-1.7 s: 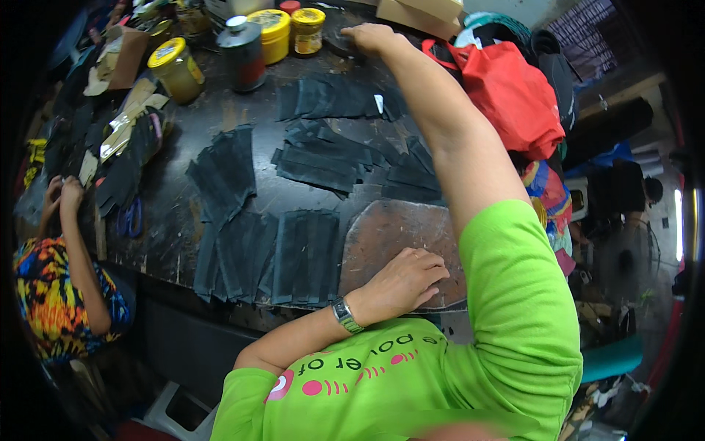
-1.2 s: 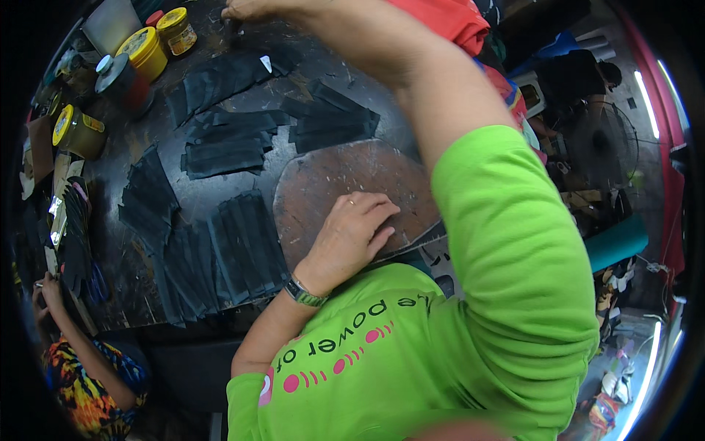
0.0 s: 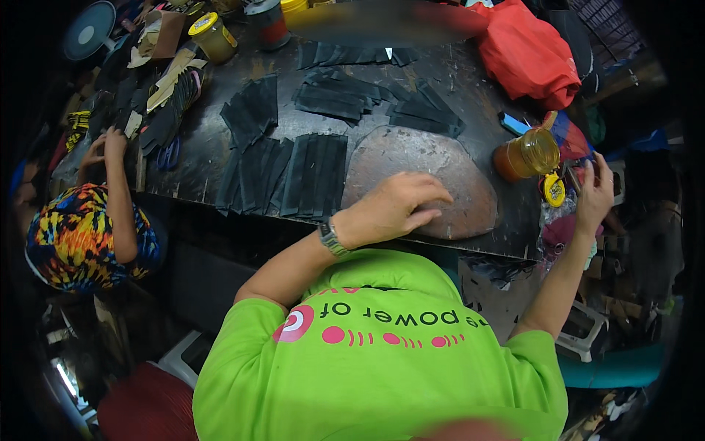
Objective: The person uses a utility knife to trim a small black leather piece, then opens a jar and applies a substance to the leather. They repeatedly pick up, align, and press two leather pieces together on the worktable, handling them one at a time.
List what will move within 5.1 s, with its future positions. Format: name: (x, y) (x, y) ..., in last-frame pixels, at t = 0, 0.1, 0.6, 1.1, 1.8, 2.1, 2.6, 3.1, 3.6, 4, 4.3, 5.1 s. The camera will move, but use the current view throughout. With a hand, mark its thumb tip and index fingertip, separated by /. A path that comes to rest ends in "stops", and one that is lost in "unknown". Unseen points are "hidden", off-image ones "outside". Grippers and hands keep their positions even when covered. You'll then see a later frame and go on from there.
glue jar: (525, 155) (525, 155) (525, 155) (525, 155) (525, 155) (531, 152) (529, 147) (545, 178) (535, 204) stops
wooden-handled hammer: hidden hidden (580, 193) (580, 193) (580, 193) (574, 183) (559, 196) (558, 203) stops
maroon zip pouch: (560, 235) (560, 235) (560, 235) (560, 235) (560, 235) (560, 235) (560, 235) (568, 229) (574, 227) (575, 230) (575, 224) (575, 224)
left hand: (434, 209)/(444, 192) (412, 166)/(419, 145) (337, 55)/(317, 40) (409, 107)/(412, 90) (499, 164)/(513, 116) (517, 181)/(529, 127) (516, 172)/(524, 122) (523, 177)/(555, 156) (517, 185)/(550, 189) (517, 184)/(550, 189) (527, 185)/(552, 191) (511, 190)/(548, 184)
right hand: (585, 168)/(589, 156) (556, 160)/(558, 147) (406, 54)/(422, 41) (445, 94)/(445, 82) (570, 195)/(580, 184) (574, 200)/(580, 186) (571, 215)/(576, 197) (565, 219)/(579, 204) (563, 235)/(576, 230) (565, 241)/(579, 236) (553, 247)/(562, 238) (551, 231)/(574, 224)

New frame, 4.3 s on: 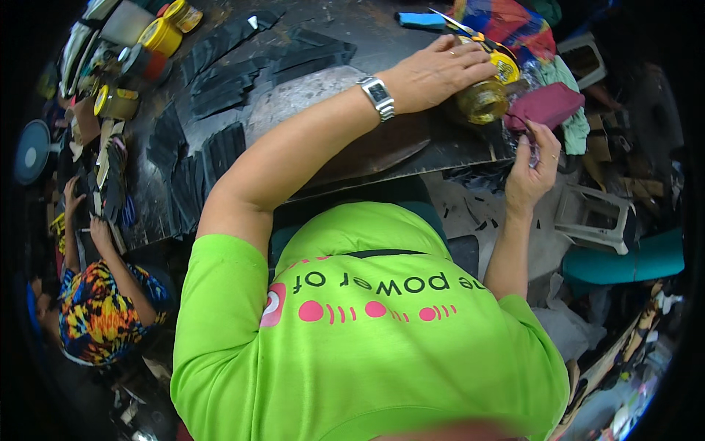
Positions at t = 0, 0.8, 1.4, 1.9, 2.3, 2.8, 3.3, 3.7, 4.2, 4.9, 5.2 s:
glue jar: (479, 97) (473, 94) (479, 100) (467, 85) stops
black leather strip: hidden hidden hidden hidden hidden (316, 52) (322, 113) (339, 122) (347, 136) stops
left hand: (460, 76)/(494, 71) (444, 89)/(482, 64) (447, 97)/(488, 71) (343, 48)/(354, 32) (316, 61)/(317, 47) (319, 61)/(318, 54) (305, 118)/(309, 109) (342, 119)/(350, 103) (354, 132)/(349, 121) (354, 132)/(347, 121) (349, 127)/(347, 117)
right hand: (525, 136)/(530, 121) (517, 119)/(543, 101) (494, 146)/(488, 120) (479, 145)/(477, 111) (480, 151)/(482, 117) (460, 166)/(464, 131) (398, 133)/(399, 99) (392, 127)/(391, 99) (397, 130)/(386, 118) (394, 141)/(374, 130) (399, 141)/(381, 127)

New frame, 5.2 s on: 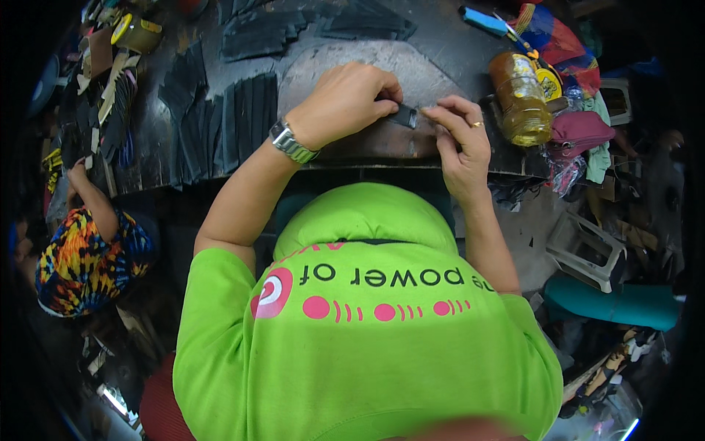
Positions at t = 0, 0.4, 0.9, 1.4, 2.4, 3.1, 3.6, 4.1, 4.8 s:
black leather strip: (401, 114) outside (413, 4) (413, 4) (413, 4) (413, 4) (413, 4) (413, 4) hidden
black leather strip: hidden hidden hidden (385, 17) (375, 90) (386, 98) (395, 98) (407, 2) (411, 4)
left hand: (393, 104)/(392, 94) outside (376, 25)/(379, 12) (378, 25)/(376, 15) (365, 75)/(369, 60) (386, 99)/(392, 81) (386, 90)/(388, 76) (399, 2)/outside (384, 17)/(393, 8)
right hand: (439, 132)/(428, 113) (437, 111)/(445, 80) (435, 112)/(441, 81) (436, 110)/(444, 80) (436, 112)/(429, 96) (428, 117)/(417, 103) (446, 116)/(443, 95) (439, 114)/(453, 84) (439, 112)/(447, 82)

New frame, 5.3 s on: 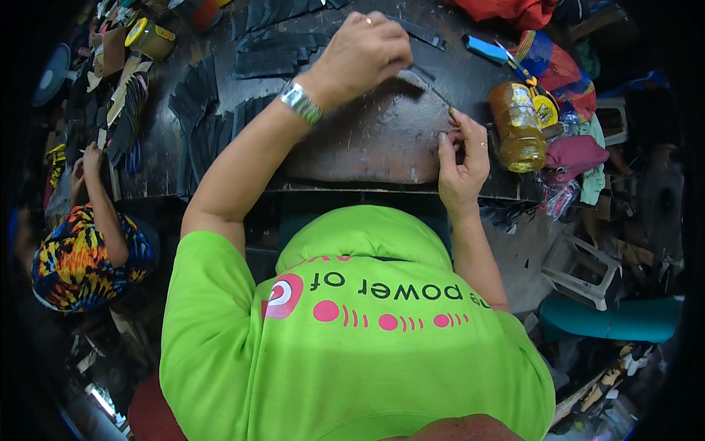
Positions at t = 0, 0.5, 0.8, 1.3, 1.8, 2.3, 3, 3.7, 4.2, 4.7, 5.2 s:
black leather strip: (416, 73) (396, 121) (378, 116) (391, 113) (379, 107) (396, 104) (419, 106) (416, 98) (396, 153) (406, 104) (403, 110)
left hand: (398, 64)/(397, 59) (382, 137)/(392, 122) (389, 154)/(400, 134) (378, 115)/(383, 94) (372, 108)/(370, 97) (391, 103)/(397, 92) (409, 106)/(412, 95) (417, 115)/(416, 103) (400, 141)/(407, 137) (399, 106)/(393, 96) (396, 109)/(390, 95)
right hand: (443, 138)/(450, 113) (441, 141)/(432, 119) (439, 142)/(428, 118) (442, 137)/(435, 109) (445, 137)/(457, 101) (444, 136)/(461, 102) (434, 148)/(445, 120) (425, 145)/(464, 99) (431, 147)/(475, 107) (447, 142)/(443, 123) (432, 148)/(422, 129)

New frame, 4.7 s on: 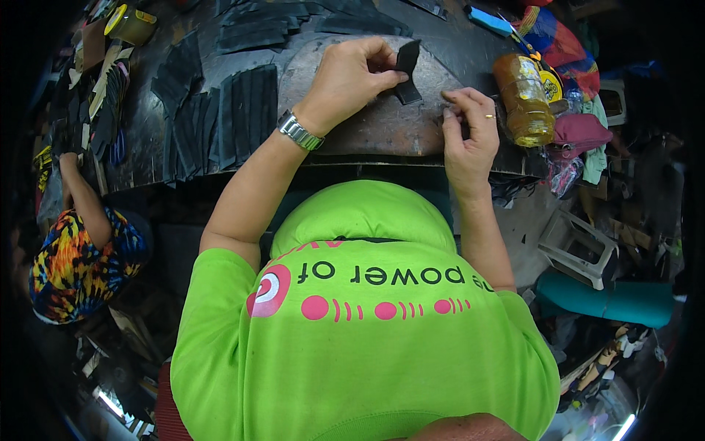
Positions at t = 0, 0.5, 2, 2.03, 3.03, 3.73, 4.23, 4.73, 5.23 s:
blue utility knife: (489, 20) (489, 20) (489, 20) (489, 20) (571, 209) hidden hidden hidden hidden
black leather strip: (407, 73) (401, 80) (400, 69) (401, 69) (401, 67) (400, 63) (399, 62) (396, 56) (397, 63)
left hand: (399, 75)/(392, 65) (395, 79)/(388, 64) (393, 75)/(387, 66) (393, 75)/(387, 66) (387, 66)/(378, 51) (378, 61)/(367, 51) (372, 55)/(362, 48) (372, 56)/(363, 51) (382, 66)/(373, 59)
right hand: (450, 113)/(447, 93) (435, 119)/(424, 99) (551, 74)/(553, 50) (541, 62)/(542, 36) (556, 209)/(573, 214) (449, 197)/(454, 184) (453, 219)/(459, 209) (470, 215)/(473, 198) (507, 164)/(523, 137)

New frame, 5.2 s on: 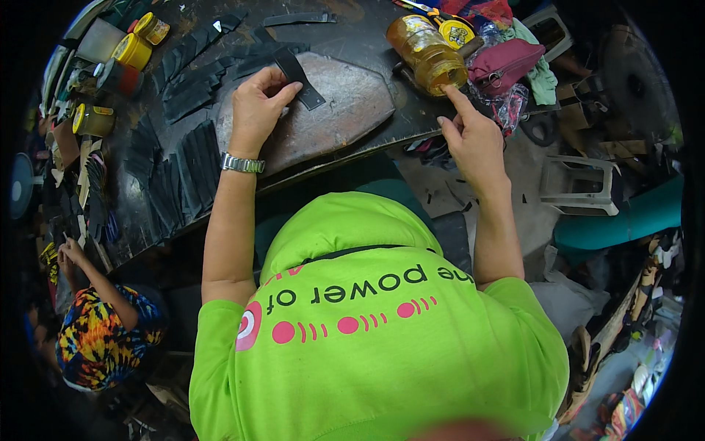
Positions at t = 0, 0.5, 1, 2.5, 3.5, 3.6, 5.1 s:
black leather strip: (297, 78) (301, 80) (309, 83) (316, 54) (377, 25) stops
black leather strip: hidden hidden hidden hidden (267, 42) (266, 45) (287, 117)
left hand: (296, 86)/(287, 84) (301, 89)/(289, 82) (310, 89)/(299, 81) (312, 52)/(307, 49) (262, 35)/(261, 29) (263, 54)/(263, 47) (256, 113)/(262, 106)
right hand: (443, 121)/(446, 89) (446, 115)/(443, 88) (355, 122)/(336, 100) (357, 144)/(329, 114) (387, 143)/(367, 115) (375, 147)/(353, 119) (360, 102)/(343, 86)

